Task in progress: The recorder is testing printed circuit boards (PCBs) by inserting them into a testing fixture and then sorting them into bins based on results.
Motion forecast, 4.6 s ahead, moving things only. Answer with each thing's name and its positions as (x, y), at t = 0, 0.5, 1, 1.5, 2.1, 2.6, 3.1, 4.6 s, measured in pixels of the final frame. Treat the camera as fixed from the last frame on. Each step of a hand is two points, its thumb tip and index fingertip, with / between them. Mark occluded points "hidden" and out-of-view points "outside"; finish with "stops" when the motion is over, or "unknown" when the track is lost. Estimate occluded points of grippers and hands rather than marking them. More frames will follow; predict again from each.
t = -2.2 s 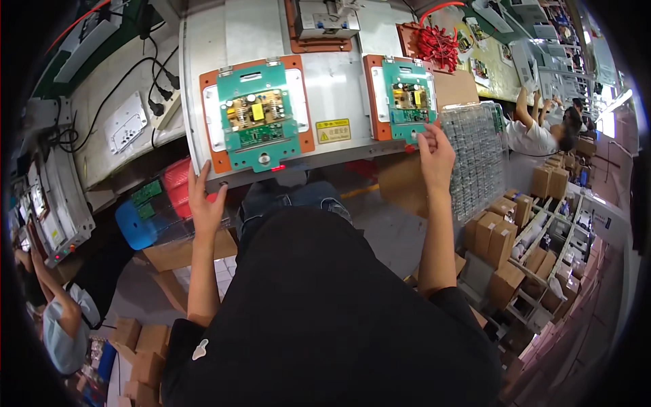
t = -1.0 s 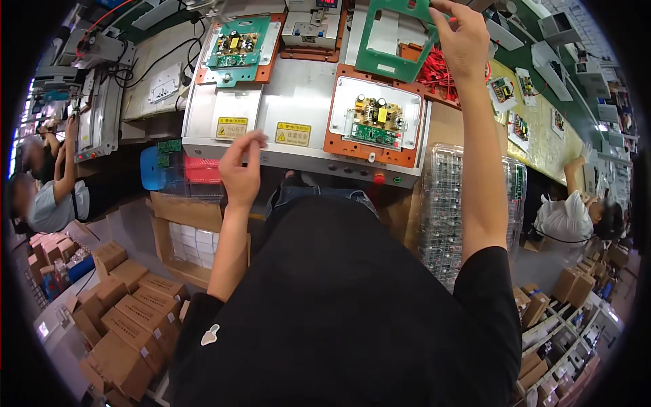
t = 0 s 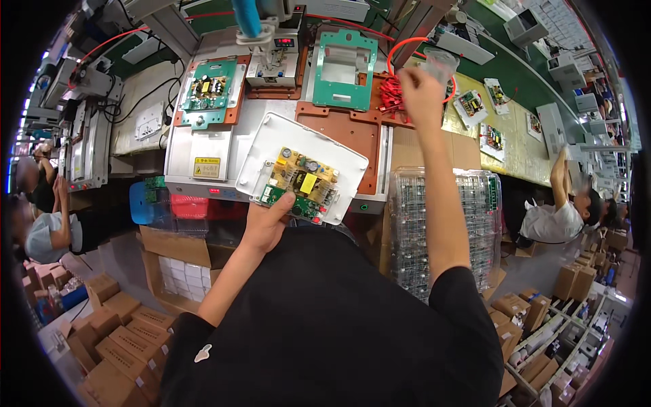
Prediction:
white housing with mounted circuit boards: (302, 171) (271, 158) (244, 132) (226, 175) (256, 173) (386, 153) (526, 137) (526, 137)
red and black connector wire: (399, 81) (427, 59) (345, 106) (320, 119) (324, 125) (412, 155) hidden hidden
white plastic housing: (148, 122) (148, 122) (148, 122) (148, 122) (148, 122) (148, 122) (148, 122) (239, 151)
left hand: (289, 193)/(286, 168) (273, 184)/(262, 157) (277, 157)/(262, 131) (290, 184)/(272, 155) (295, 183)/(283, 166) (322, 180)/(331, 169) (289, 208)/(297, 189) (231, 189)/(234, 170)
right hand: (392, 82)/(394, 79) (432, 64)/(432, 58) (355, 110)/(352, 103) (328, 125)/(329, 121) (332, 127)/(332, 124) (408, 180)/(403, 162) (506, 139)/(496, 140) (470, 250)/(469, 239)

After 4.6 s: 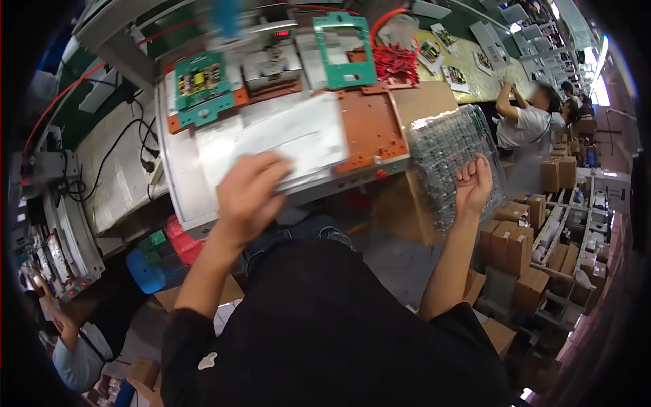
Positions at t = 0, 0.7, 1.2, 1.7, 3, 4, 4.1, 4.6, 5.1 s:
green fixture cover frame: (344, 50) (344, 50) (344, 50) (344, 50) (336, 39) (359, 109) stops
white plastic housing: (275, 146) (331, 122) (329, 121) (362, 110) stops
narrow green circuit board: hidden (463, 112) (450, 99) (372, 120) (368, 129) stops
yellow power board with green underside: hidden hidden hidden hidden hidden (156, 254) (156, 254) (176, 244) (165, 241)
left hand: (274, 189)/(280, 165) (326, 157)/(331, 141) (321, 139)/(326, 120) (333, 112)/(332, 108) (356, 148)/(350, 143) (312, 162)/(310, 156) (254, 185)/(252, 182) (194, 243)/(180, 243) (181, 240)/(180, 233)
right hand: (480, 160)/(475, 152) (464, 124)/(467, 119) (459, 114)/(455, 109) (366, 103)/(356, 105) (357, 11)/outside (380, 146)/(368, 149) (369, 156)/(359, 160) (405, 190)/(417, 189) (288, 225)/(275, 224)

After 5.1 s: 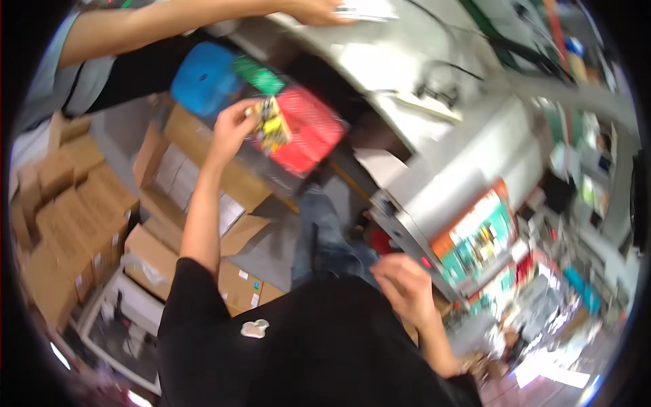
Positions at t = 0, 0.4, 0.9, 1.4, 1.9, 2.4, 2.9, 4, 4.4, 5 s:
green fixture cover frame: (476, 242) (476, 242) (476, 242) (476, 242) (476, 242) (476, 242) (460, 225) (522, 230) stops
white housing with mounted circuit boards: (478, 240) (478, 240) (478, 240) (478, 240) (478, 240) (478, 240) (478, 240) (388, 216) (400, 252) (436, 238)
red and black connector wire: hidden hidden hidden hidden hidden hidden hidden hidden (486, 236) (526, 250)
yellow power board with green underside: (271, 124) (472, 360) (484, 305) (479, 290) (514, 279) stops
left hand: (258, 117)/(264, 108) (413, 270)/(406, 271) (443, 247)/(457, 241) (439, 233)/(449, 230) (390, 223)/(404, 209) (404, 216)/(416, 206) (396, 185)/(402, 176) (350, 229)/(356, 190) (374, 245)/(379, 209) (429, 257)/(433, 224)
right hand: (379, 278)/(377, 271) (404, 304)/(417, 289) (449, 250)/(461, 246) (445, 240)/(457, 235) (453, 266)/(461, 261) (452, 265)/(457, 261) (447, 270)/(450, 269) (432, 231)/(438, 222) (485, 238)/(491, 235) (523, 248)/(524, 246)

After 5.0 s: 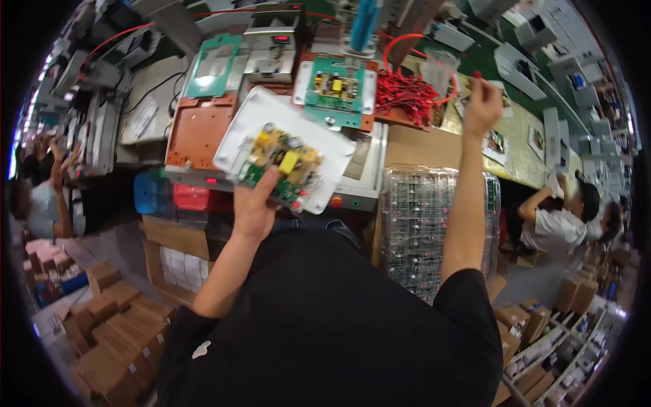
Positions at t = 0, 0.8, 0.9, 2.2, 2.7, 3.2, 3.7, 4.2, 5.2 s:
white housing with mounted circuit boards: (284, 152) (291, 123) (291, 124) (503, 141) (503, 141) (503, 141) (503, 141) (503, 141) hidden
red and black connector wire: (477, 78) (340, 131) (338, 132) hidden hidden hidden hidden hidden hidden
white plastic housing: (143, 115) (143, 115) (143, 115) (143, 115) (143, 115) (130, 146) (123, 144) (164, 145) (175, 142)
narrow green circuit board: hidden hidden hidden hidden hidden hidden hidden (493, 195) (180, 153)
left hand: (275, 169)/(268, 144) (306, 173)/(292, 147) (306, 173)/(292, 147) (267, 204)/(276, 186) (152, 138)/(144, 129) (165, 162)/(162, 152) (152, 161)/(152, 148) (182, 164)/(192, 150) (217, 140)/(221, 130)
right hand: (471, 80)/(472, 78) (349, 137)/(347, 129) (347, 138)/(346, 129) (488, 120)/(480, 114) (292, 228)/(284, 224) (193, 242)/(191, 232) (354, 219)/(356, 210) (496, 209)/(500, 206) (251, 145)/(252, 139)

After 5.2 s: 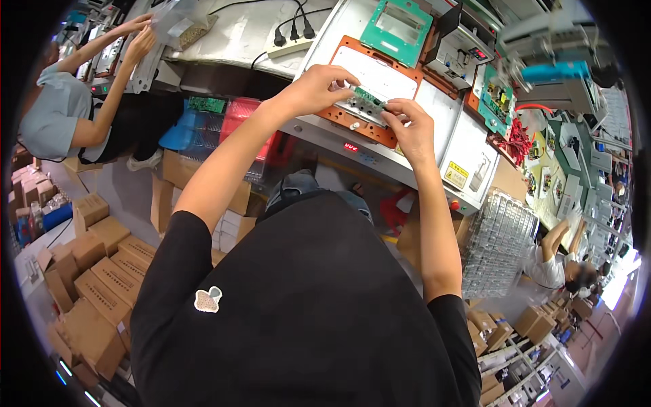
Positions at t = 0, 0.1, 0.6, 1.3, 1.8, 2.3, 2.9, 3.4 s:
green fixture cover frame: (398, 28) (398, 28) (398, 28) (424, 32) (380, 93) (371, 78) stops
narrow green circuit board: (369, 99) (372, 103) (382, 113) stops
yellow power board with green underside: (216, 105) (216, 105) (216, 105) (216, 105) (216, 105) (216, 105) (234, 111) (239, 107)
left hand: (351, 93)/(357, 85) (351, 100)/(358, 91) (361, 115)/(370, 106) (385, 137)/(380, 132) (333, 139)/(331, 131) (371, 130)/(375, 121) (249, 120)/(237, 112) (228, 118)/(239, 114)
right hand: (386, 115)/(388, 108) (388, 120)/(390, 113) (398, 132)/(400, 122) (441, 12)/(450, 4) (382, 146)/(377, 134) (401, 153)/(389, 135) (402, 238)/(393, 237) (353, 188)/(340, 183)

